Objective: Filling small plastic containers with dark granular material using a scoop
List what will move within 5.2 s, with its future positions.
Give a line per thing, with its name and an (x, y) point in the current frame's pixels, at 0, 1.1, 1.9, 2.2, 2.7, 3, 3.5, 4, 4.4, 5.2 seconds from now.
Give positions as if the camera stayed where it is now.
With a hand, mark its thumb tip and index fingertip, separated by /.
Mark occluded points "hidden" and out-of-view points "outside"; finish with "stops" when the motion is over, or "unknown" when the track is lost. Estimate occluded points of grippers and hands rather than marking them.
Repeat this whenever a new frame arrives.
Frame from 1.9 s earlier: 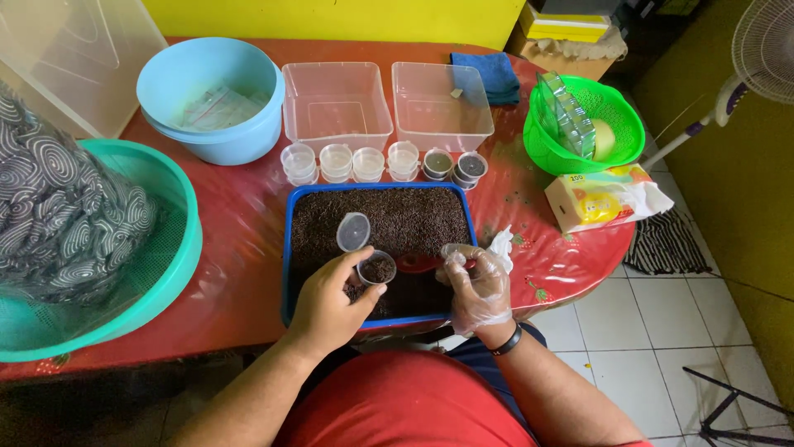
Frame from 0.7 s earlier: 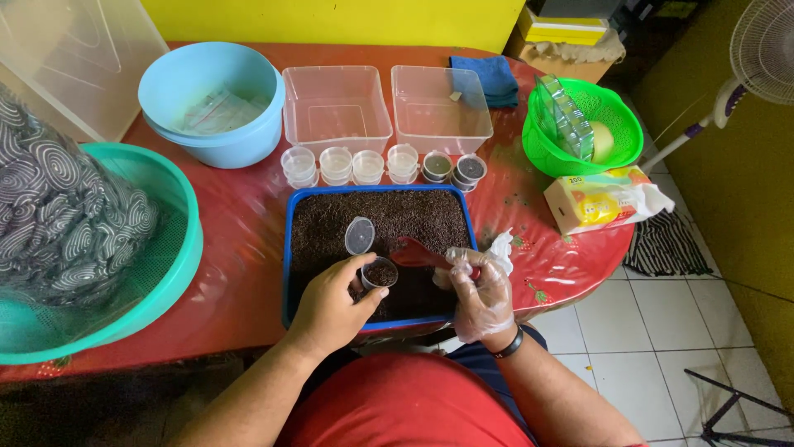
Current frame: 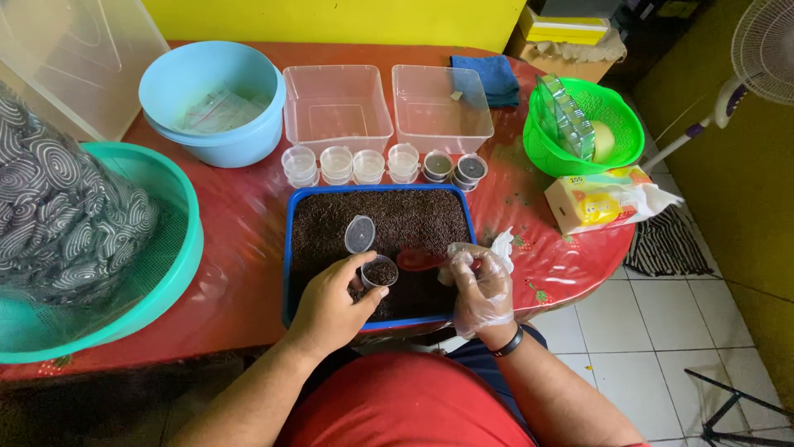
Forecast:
red plastic scoop spoon: (428, 260) (418, 256) (408, 264) (429, 252) (424, 264) (419, 264) (415, 263) (415, 259) (417, 256) (423, 257)
right hand: (461, 257)/(458, 255) (435, 267)/(434, 256) (446, 281)/(441, 277) (467, 261)/(463, 256) (447, 259)/(448, 254) (431, 268)/(431, 262) (425, 268)/(423, 261) (424, 268)/(422, 258) (438, 273)/(431, 263) (440, 258)/(437, 249)

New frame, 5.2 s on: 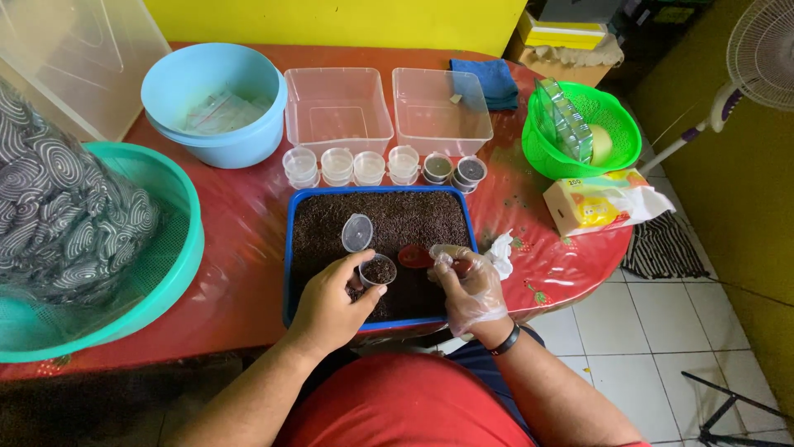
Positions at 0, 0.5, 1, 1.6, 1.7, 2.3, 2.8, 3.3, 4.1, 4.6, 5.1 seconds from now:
red plastic scoop spoon: (423, 258) (417, 255) (416, 254) (412, 264) (427, 257) (421, 275) (419, 261) (410, 266) (420, 268) (420, 262) (418, 261)
right hand: (440, 260)/(438, 251) (429, 263)/(426, 251) (430, 267)/(429, 254) (441, 287)/(431, 287) (451, 269)/(446, 259) (439, 265)/(435, 260) (435, 266)/(433, 261) (440, 287)/(432, 281) (436, 265)/(435, 254) stops

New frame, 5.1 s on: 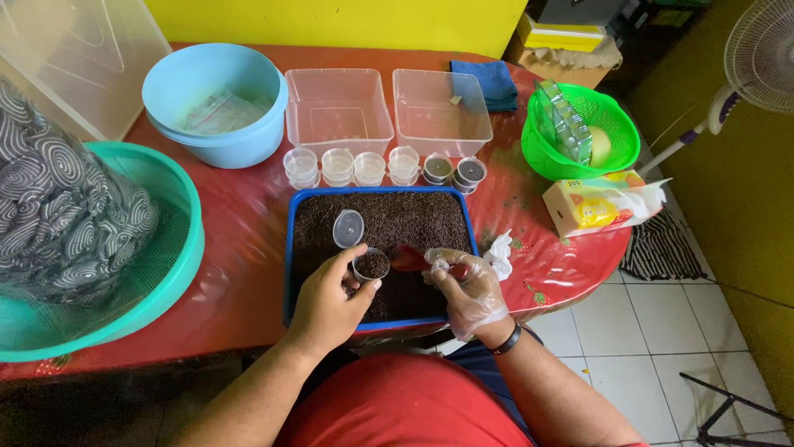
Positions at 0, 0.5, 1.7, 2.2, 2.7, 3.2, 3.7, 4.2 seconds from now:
red plastic scoop spoon: (418, 261) (417, 260) (429, 260) (414, 268) (412, 270) (422, 274) (414, 278) (420, 268)
right hand: (435, 269)/(431, 258) (440, 281)/(436, 270) (455, 265)/(452, 255) (439, 296)/(424, 290) (433, 301)/(419, 292) (443, 269)/(441, 263) (434, 277)/(430, 268) (442, 274)/(437, 263)

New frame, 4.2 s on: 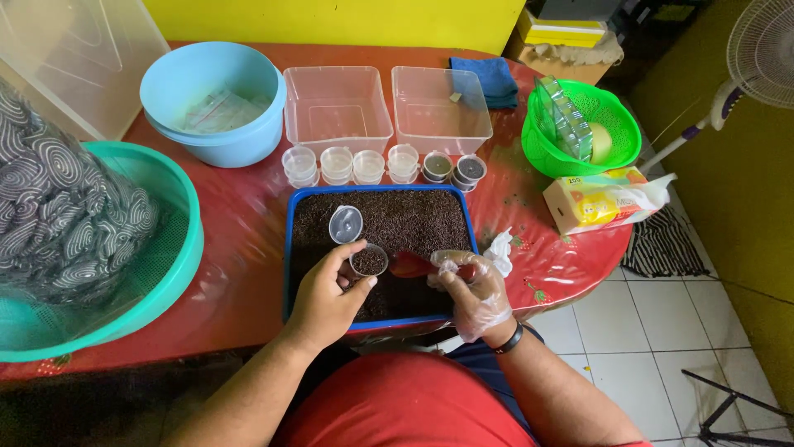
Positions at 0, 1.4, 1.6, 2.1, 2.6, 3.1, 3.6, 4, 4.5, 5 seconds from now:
right hand: (442, 272)/(437, 261) (436, 272)/(430, 268) (434, 273)/(429, 266) (436, 273)/(434, 260) (446, 274)/(441, 262) (449, 263)/(448, 258) (434, 271)/(431, 262) (439, 269)/(436, 258) (434, 287)/(429, 280) (434, 276)/(431, 269)

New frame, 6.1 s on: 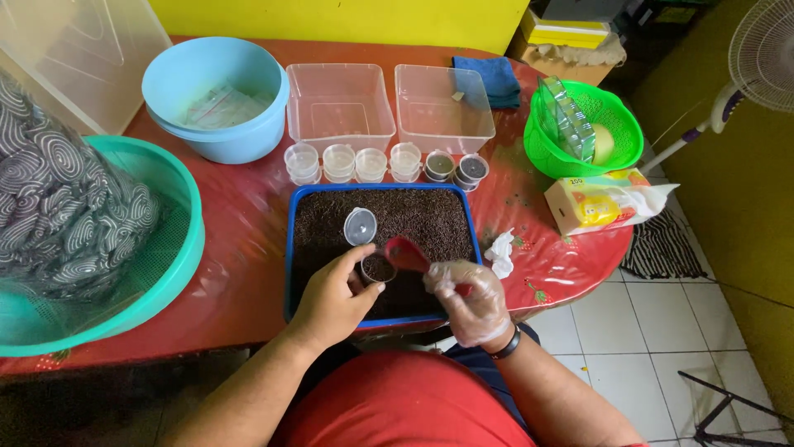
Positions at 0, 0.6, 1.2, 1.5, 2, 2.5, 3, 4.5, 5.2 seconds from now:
small clear cup with hinged lid: (377, 267) (366, 259) (364, 255) (366, 257) (372, 262) (359, 255) (363, 256) stops
red plastic scoop spoon: (414, 260) (421, 282) (417, 269) (422, 262) (402, 252) (422, 282) (415, 273) (417, 283) (422, 262)
left hand: (378, 288)/(372, 248) (369, 277)/(359, 240) (368, 274)/(357, 236) (370, 275)/(360, 237) (376, 281)/(368, 242) (363, 273)/(353, 236) (367, 274)/(356, 238) (363, 274)/(354, 237) (366, 279)/(360, 242)
right hand: (444, 284)/(435, 276) (442, 274)/(438, 267) (437, 271)/(436, 262) (445, 265)/(444, 258) (430, 270)/(429, 258) (434, 276)/(433, 273) (425, 269)/(425, 265) (427, 275)/(426, 271) (445, 256)/(445, 249)

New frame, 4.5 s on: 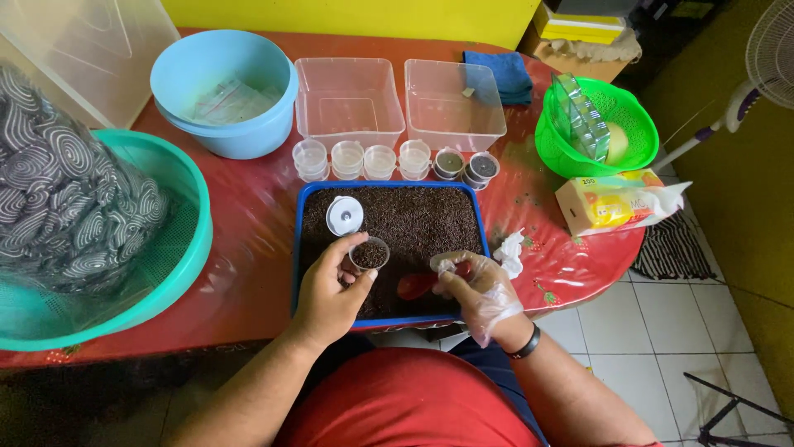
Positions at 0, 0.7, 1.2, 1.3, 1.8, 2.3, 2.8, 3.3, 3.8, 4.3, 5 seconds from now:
red plastic scoop spoon: (426, 283) (431, 262) (420, 250) (440, 247) (436, 283) (433, 274) (432, 262) (426, 251) (427, 283) (427, 274) (428, 267)
left hand: (372, 273)/(363, 236) (375, 278)/(369, 241) (383, 281)/(378, 243) (380, 281)/(376, 241) (378, 279)/(373, 241) (378, 280)/(372, 242) (378, 280)/(373, 244) (382, 284)/(380, 241) (373, 277)/(367, 239) stops
right hand: (436, 275)/(435, 271) (455, 256)/(454, 249) (449, 261)/(443, 249) (465, 255)/(461, 246) (446, 276)/(444, 273) (444, 267)/(442, 265) (454, 257)/(453, 253) (457, 260)/(450, 253) (438, 271)/(434, 272) (438, 268)/(434, 265) (454, 261)/(448, 258)

